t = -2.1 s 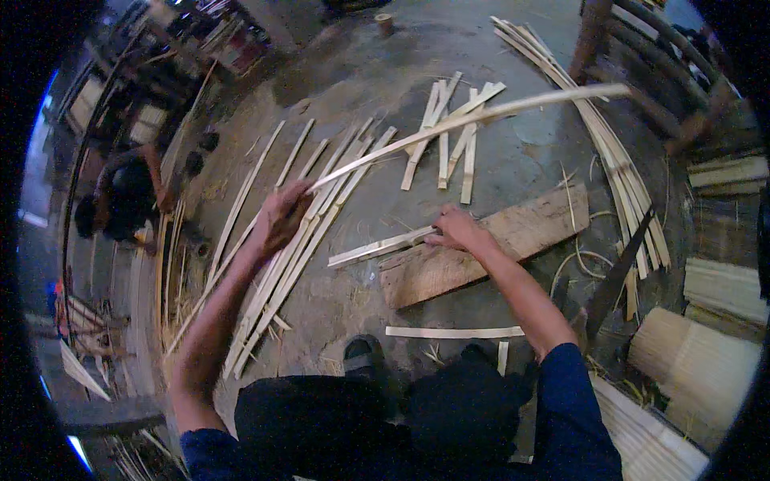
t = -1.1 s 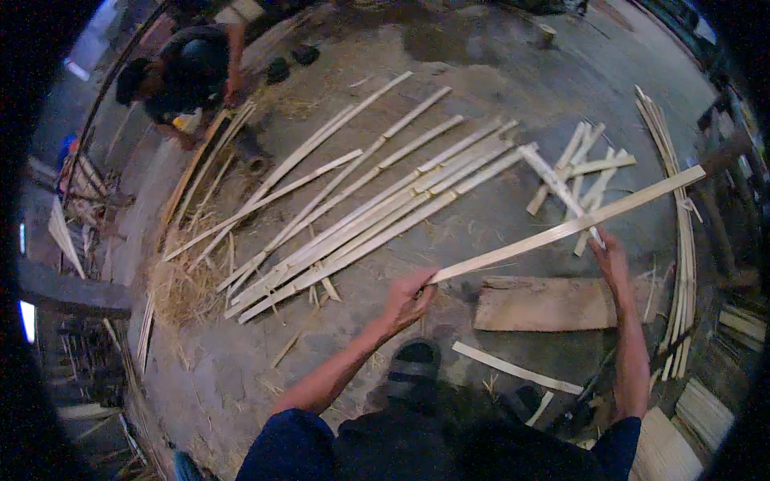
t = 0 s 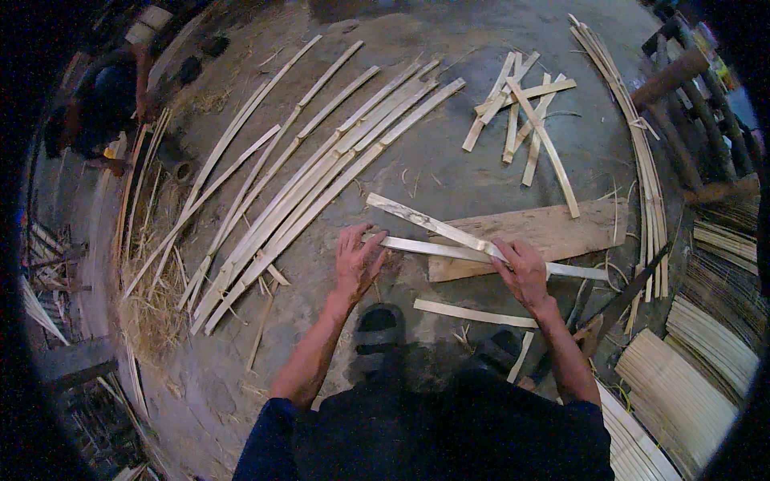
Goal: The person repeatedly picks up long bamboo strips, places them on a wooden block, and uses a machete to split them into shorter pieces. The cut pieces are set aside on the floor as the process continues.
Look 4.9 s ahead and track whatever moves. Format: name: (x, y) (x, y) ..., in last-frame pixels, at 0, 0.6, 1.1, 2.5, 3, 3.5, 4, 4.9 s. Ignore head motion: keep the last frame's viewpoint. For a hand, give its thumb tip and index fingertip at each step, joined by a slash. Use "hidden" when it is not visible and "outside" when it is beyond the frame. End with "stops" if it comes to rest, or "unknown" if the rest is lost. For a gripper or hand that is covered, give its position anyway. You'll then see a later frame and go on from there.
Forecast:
hand saw: (608, 315) (608, 315) (608, 315) (608, 315) (608, 315) (617, 304) (623, 295) (542, 254)
pale bamboo strip: (481, 256) (462, 245) (468, 243) (573, 224) (570, 206) (569, 208) (549, 202) (554, 208)
short bamboo strip with dark marks: (436, 225) (432, 234) (422, 238) (431, 240) (514, 208) (521, 207) (438, 227) (443, 231)
left hand: (379, 252)/(382, 234) (355, 239)/(348, 231) (345, 237)/(353, 236) (498, 239)/(503, 201) (510, 218)/(499, 210) (513, 221)/(495, 215) (514, 206)/(500, 204) (514, 204)/(501, 208)
right hand: (497, 260)/(498, 241) (509, 252)/(503, 228) (497, 248)/(490, 228) (527, 224)/(526, 225) (555, 288)/(573, 274) (560, 354)/(589, 337) (602, 369)/(629, 347) (545, 323)/(562, 294)

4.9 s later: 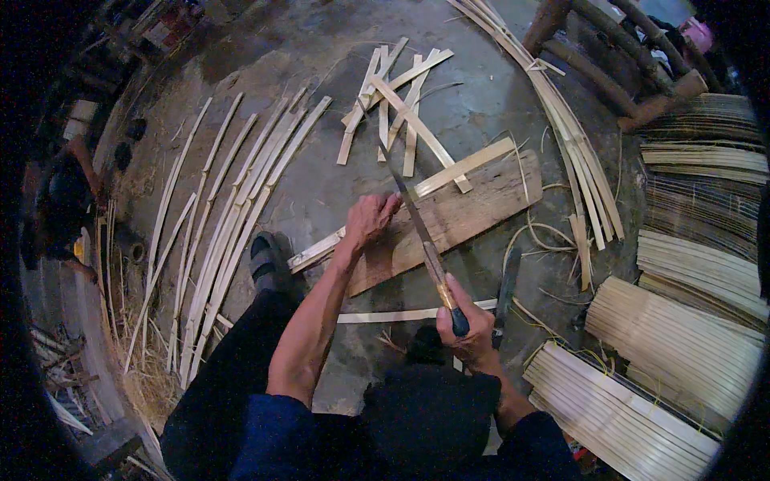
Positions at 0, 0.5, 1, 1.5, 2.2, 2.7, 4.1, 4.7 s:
hand saw: (425, 240) (433, 235) (443, 256) (438, 256) (571, 283) (510, 277) stops
pale bamboo strip: (415, 192) (399, 176) (388, 174) (324, 201) (375, 99) (375, 99) (375, 99) (419, 103)
short bamboo strip with dark marks: (322, 247) (316, 238) (313, 237) (297, 238) (361, 109) stops
long bamboo strip: (244, 228) (244, 228) (244, 228) (244, 228) (244, 228) (244, 228) (244, 228) (236, 245)
small bamboo offcut: hidden hidden hidden (459, 157) (459, 157) (449, 143) hidden hidden
left hand: (396, 197)/(390, 204) (387, 180)/(382, 188) (385, 171)/(379, 183) (359, 153)/(356, 170) (436, 206)/(429, 190) (300, 196)/(300, 186) (248, 255)/(232, 243) (249, 254)/(241, 250)
right hand: (442, 310)/(452, 277) (443, 296)/(454, 261) (468, 341)/(478, 307) (463, 338)/(471, 310) (532, 340)/(554, 326) (474, 158)/(472, 142) (390, 173)/(389, 152) (489, 147)/(492, 136)

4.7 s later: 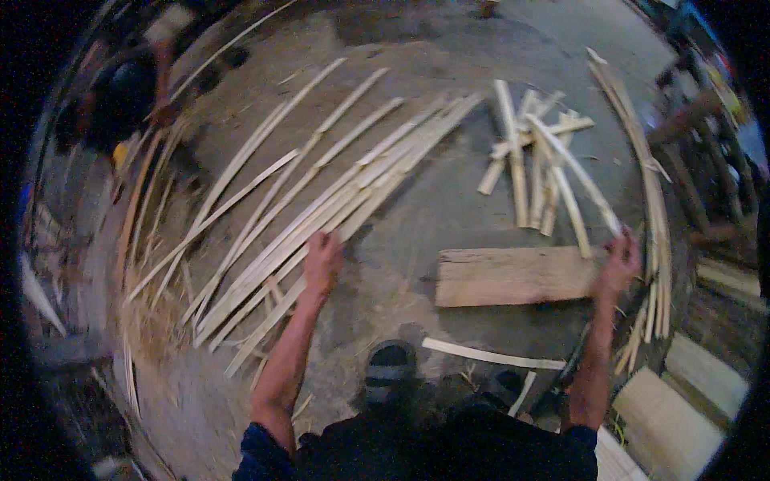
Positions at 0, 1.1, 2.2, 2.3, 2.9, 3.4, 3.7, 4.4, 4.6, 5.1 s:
pale bamboo strip: (580, 174) (591, 236) (591, 236) (591, 236) (591, 221) (703, 230) (468, 166) (594, 201) (474, 220) (441, 267)
long bamboo strip: (340, 234) (388, 170) (387, 187) (403, 194) (429, 193) (441, 245) (467, 263) (515, 255) (525, 266) (522, 267)
left hand: (343, 246)/(333, 238) (353, 142)/(370, 142) (405, 189)/(415, 171) (392, 186)/(401, 168) (355, 187)/(362, 164) (417, 242)/(413, 247) (439, 242)/(459, 253) (352, 237)/(353, 230) (378, 253)/(366, 247) (369, 254)/(366, 251)
right hand: (619, 238)/(622, 227) (512, 297)/(517, 296) (588, 288)/(590, 281) (584, 291)/(587, 280) (572, 277)/(583, 262) (613, 282)/(625, 277) (536, 252)/(542, 243) (617, 249)/(621, 231) (559, 267)/(557, 248) (525, 274)/(518, 257)

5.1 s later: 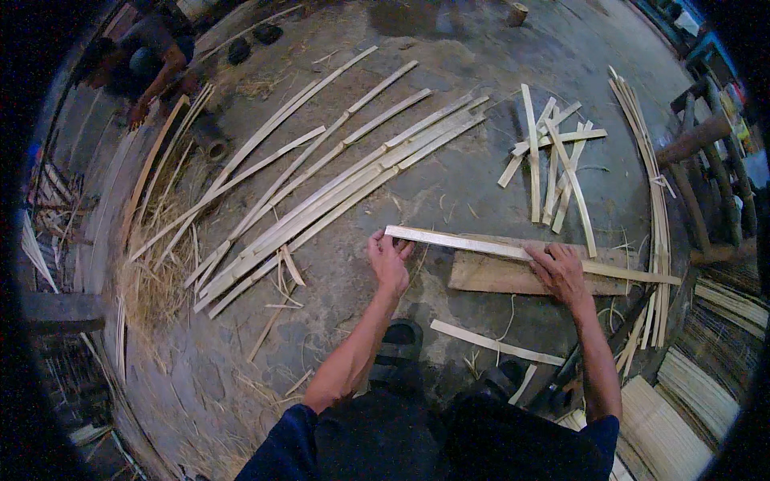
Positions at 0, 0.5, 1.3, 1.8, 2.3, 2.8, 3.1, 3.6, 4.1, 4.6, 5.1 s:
hand saw: (620, 334) (620, 334) (620, 334) (620, 334) (620, 334) (620, 334) (620, 334) (637, 354) (649, 367) (609, 293) (615, 294)
pale bamboo strip: (463, 244) (489, 244) (493, 247) (502, 247) (501, 247) (502, 244) (494, 239) (481, 232) (471, 226) (460, 221) (468, 224)
long bamboo strip: (535, 256) (547, 257) (555, 261) (564, 259) (600, 260) (613, 249) (623, 209) (611, 225) (593, 218) (579, 218) (585, 222)
left hand: (388, 232)/(384, 230) (389, 231)/(382, 230) (380, 229)/(372, 228) (412, 224)/(385, 206) (543, 261)/(546, 236) (538, 249)/(536, 233) (537, 229)/(526, 220) (540, 238)/(531, 226) (533, 229)/(524, 219) (522, 217)/(514, 216) (525, 229)/(524, 218)
right hand: (536, 266)/(532, 248) (564, 252)/(567, 235) (559, 264)/(566, 260) (559, 263)/(571, 257) (557, 257)/(573, 253) (566, 244)/(580, 235) (595, 363)/(602, 358) (539, 398)/(554, 391) (573, 399)/(584, 388) (542, 356)/(563, 333) (546, 351)/(565, 328)

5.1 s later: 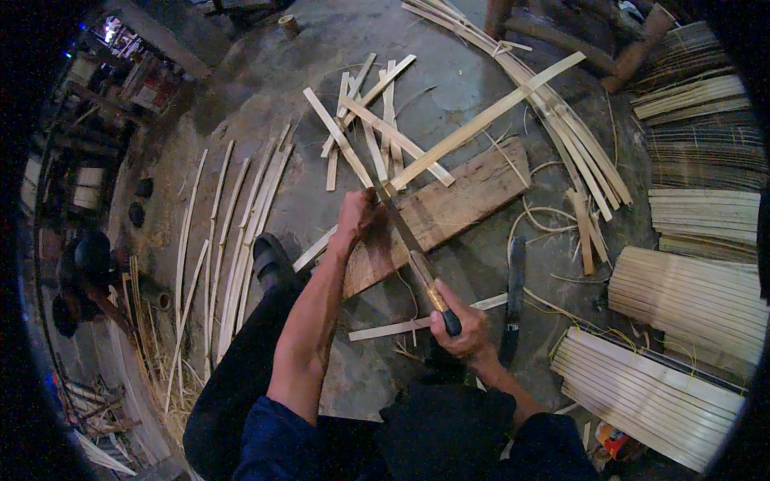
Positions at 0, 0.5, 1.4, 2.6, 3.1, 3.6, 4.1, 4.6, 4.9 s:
hand saw: (407, 238) (402, 238) (414, 256) (510, 228) (571, 264) (561, 248) stops
pale bamboo strip: (322, 244) (313, 240) (320, 240) (308, 228) (340, 113) stops
short bamboo strip: (399, 139) (399, 139) (399, 139) (399, 139) (399, 139) (399, 139) (399, 131) (410, 191) (325, 280)
long bamboo strip: (436, 154) (414, 131) (425, 148) (469, 133) (481, 116) (401, 102) (393, 265) (375, 267) (378, 271)
short bamboo strip: hidden hidden hidden (316, 218) (357, 108) stops
left hand: (380, 208)/(373, 199) (369, 193)/(359, 188) (377, 202)/(365, 200) (371, 178)/(358, 172) (437, 191)/(435, 174) (287, 192)/(276, 191) (302, 298)/(295, 287) (280, 301)/(275, 295) (277, 297)/(277, 292)
right hand: (433, 316)/(442, 282) (444, 329)/(450, 295) (449, 337)/(452, 304) (546, 326)/(544, 313) (544, 338)/(566, 323) (528, 235)/(533, 213) (424, 160)/(434, 152) (484, 254)/(484, 232) (394, 274)/(378, 257)

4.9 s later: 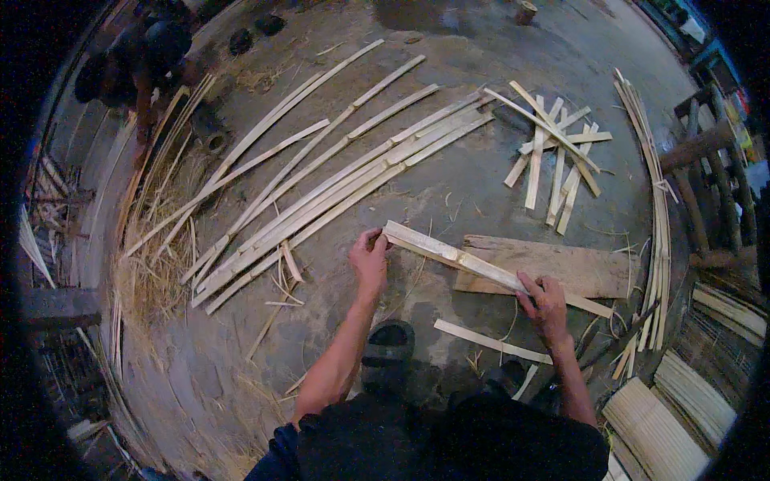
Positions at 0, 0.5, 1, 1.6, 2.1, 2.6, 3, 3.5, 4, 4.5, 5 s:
hand saw: (608, 349) (608, 349) (608, 349) (608, 349) (608, 349) (605, 351) (592, 383) (582, 315) (556, 291) (549, 321) (556, 310)
short bamboo strip: (457, 257) (453, 257) (467, 264) (508, 271) (525, 254) (454, 239) (444, 236) (454, 236) (454, 236) (453, 235) (447, 231)
long bamboo strip: (505, 283) (500, 277) (508, 279) (538, 275) (553, 251) (542, 204) (532, 210) (535, 222) (534, 220) (533, 222) (526, 210)
left hand: (382, 235)/(381, 229) (377, 233)/(380, 231) (371, 230)/(369, 225) (503, 269)/(509, 230) (543, 269)/(536, 256) (531, 225)/(515, 219) (533, 224)/(520, 216) (532, 237)/(521, 226) (534, 237)/(521, 227) (529, 234)/(519, 223) (530, 232)/(521, 219)
right hand: (523, 295)/(524, 274) (516, 292)/(518, 273) (548, 296)/(542, 295) (548, 280)/(553, 279) (560, 310)/(571, 301) (549, 391)/(575, 378) (569, 397)/(594, 392) (584, 360)/(605, 340) (559, 371)/(576, 348) (548, 397)/(560, 373) (556, 390)/(571, 365)

